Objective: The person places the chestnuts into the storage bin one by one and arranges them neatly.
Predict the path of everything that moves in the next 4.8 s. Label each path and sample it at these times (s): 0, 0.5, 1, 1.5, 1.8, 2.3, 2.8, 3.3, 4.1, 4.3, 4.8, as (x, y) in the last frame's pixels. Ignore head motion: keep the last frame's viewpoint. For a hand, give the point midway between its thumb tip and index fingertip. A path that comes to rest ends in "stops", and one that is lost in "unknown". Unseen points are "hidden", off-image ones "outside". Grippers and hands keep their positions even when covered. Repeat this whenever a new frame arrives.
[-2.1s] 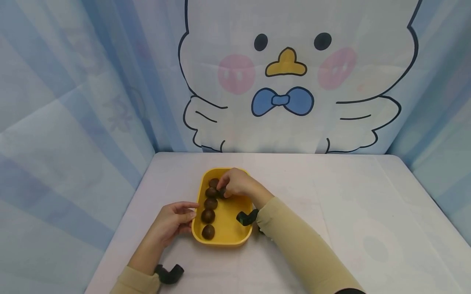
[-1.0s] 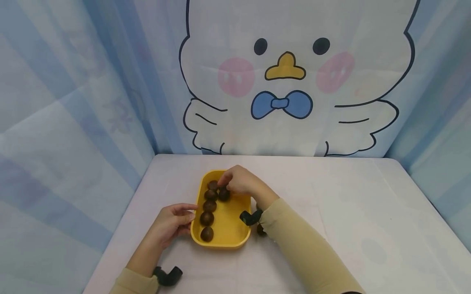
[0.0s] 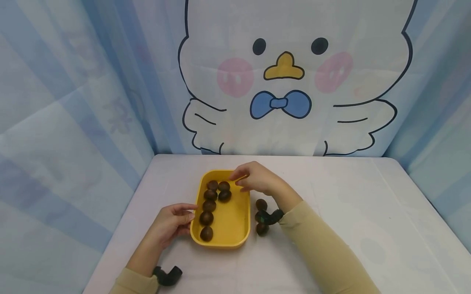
brown chestnut: (261, 205) (261, 205) (261, 205) (261, 205) (261, 205) (262, 205) (264, 204) (265, 203) (253, 192) (245, 192) (232, 189)
right hand: (235, 182) (247, 185) (258, 191) (263, 196) (262, 200) (261, 202) (262, 204) (262, 203) (251, 191) (244, 190) (232, 188)

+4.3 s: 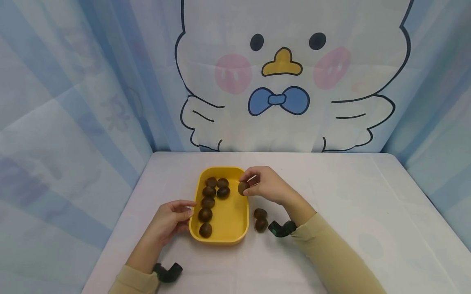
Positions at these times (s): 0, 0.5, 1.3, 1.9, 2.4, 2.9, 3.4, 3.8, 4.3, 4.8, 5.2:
brown chestnut: (244, 189) (230, 186) (219, 189) (219, 197) (219, 199) (220, 199) (220, 201) (218, 208) stops
right hand: (243, 187) (230, 185) (218, 186) (218, 196) (218, 200) (219, 201) (221, 201) (222, 197) (223, 196) (229, 192) (238, 192)

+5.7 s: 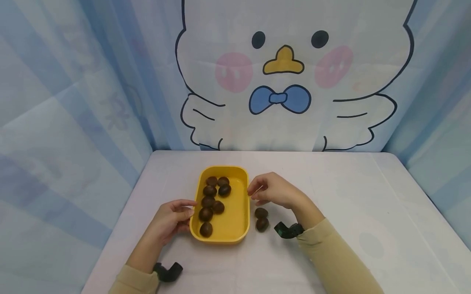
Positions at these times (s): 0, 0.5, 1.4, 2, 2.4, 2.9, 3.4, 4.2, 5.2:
brown chestnut: (261, 213) (261, 213) (262, 212) (265, 211) (266, 210) (265, 204) (259, 199) (235, 198) (218, 209)
right hand: (252, 195) (260, 203) (259, 211) (262, 212) (263, 209) (262, 202) (255, 197) (232, 197) (213, 209)

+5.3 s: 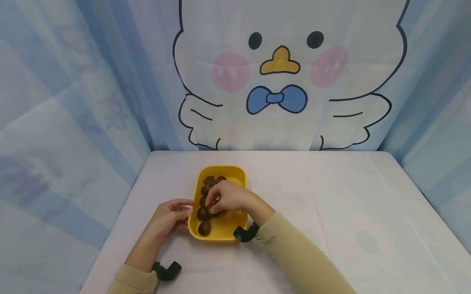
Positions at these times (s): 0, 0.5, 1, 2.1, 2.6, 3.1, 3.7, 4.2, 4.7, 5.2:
right hand: (211, 209) (213, 210) (216, 215) (218, 211) (218, 205) (225, 197) (244, 193) (255, 198) (261, 211) (261, 220)

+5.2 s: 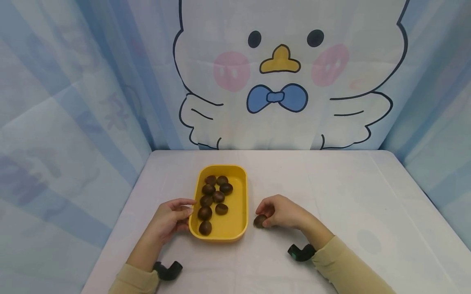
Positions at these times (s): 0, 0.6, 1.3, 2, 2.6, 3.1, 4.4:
brown chestnut: (261, 221) (263, 216) (247, 203) (222, 205) (216, 213) (216, 218) (215, 221)
right hand: (261, 219) (264, 215) (249, 203) (223, 204) (217, 211) (218, 217) (221, 201)

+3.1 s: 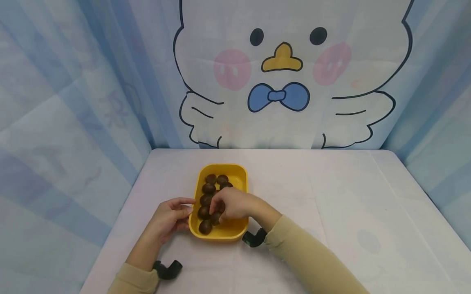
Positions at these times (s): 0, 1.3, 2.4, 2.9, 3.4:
right hand: (218, 217) (221, 201) (226, 191) (225, 194) (222, 207)

